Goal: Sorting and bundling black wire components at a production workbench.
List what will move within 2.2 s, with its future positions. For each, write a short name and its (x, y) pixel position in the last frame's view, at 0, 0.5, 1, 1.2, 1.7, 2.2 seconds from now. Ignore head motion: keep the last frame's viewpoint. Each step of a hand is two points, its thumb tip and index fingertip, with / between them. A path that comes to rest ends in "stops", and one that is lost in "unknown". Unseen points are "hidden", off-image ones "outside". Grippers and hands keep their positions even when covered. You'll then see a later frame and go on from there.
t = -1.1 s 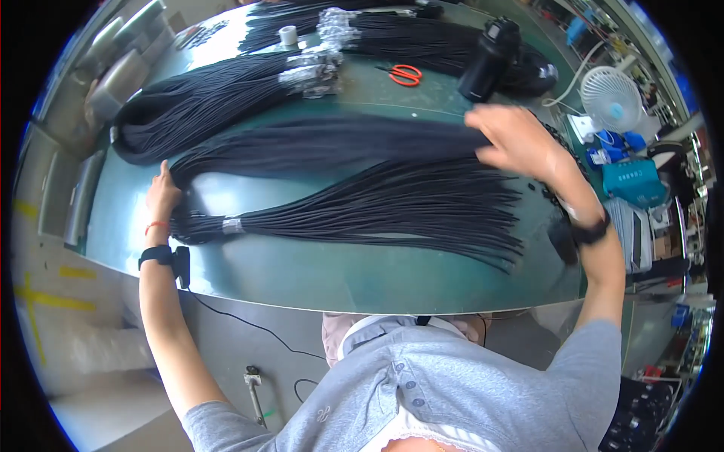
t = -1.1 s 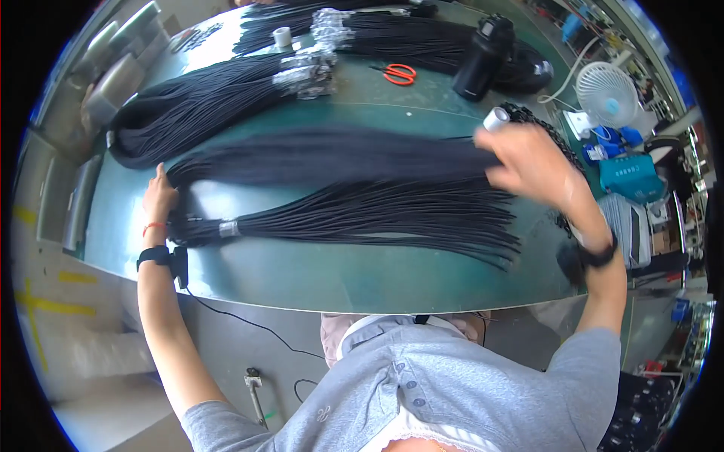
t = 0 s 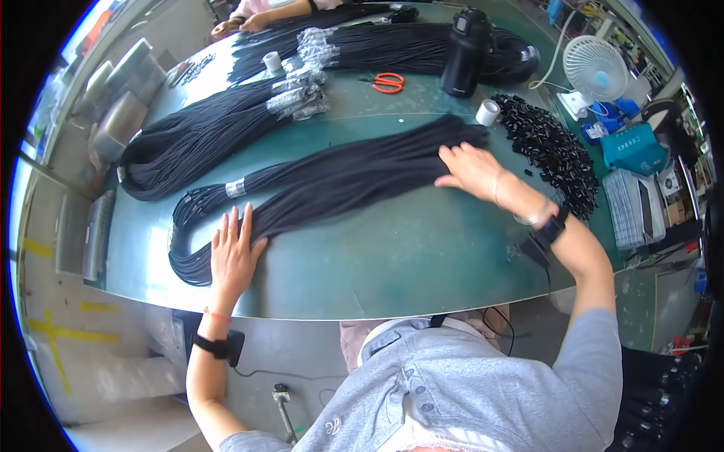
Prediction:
long black wire bundle: (322, 190) (356, 232) (354, 141) (361, 143) (352, 209) (303, 261)
small clear plastic wrap band: hidden (504, 244) (636, 305) hidden hidden hidden
left hand: (268, 255)/(249, 210) (452, 240)/(460, 219) (390, 125)/(387, 105) (391, 125)/(388, 105) (455, 212)/(449, 196) (254, 253)/(240, 230)
right hand: (444, 184)/(451, 160) (510, 253)/(522, 233) (633, 297)/(637, 298) (572, 296)/(575, 291) (581, 227)/(589, 203) (497, 257)/(491, 242)

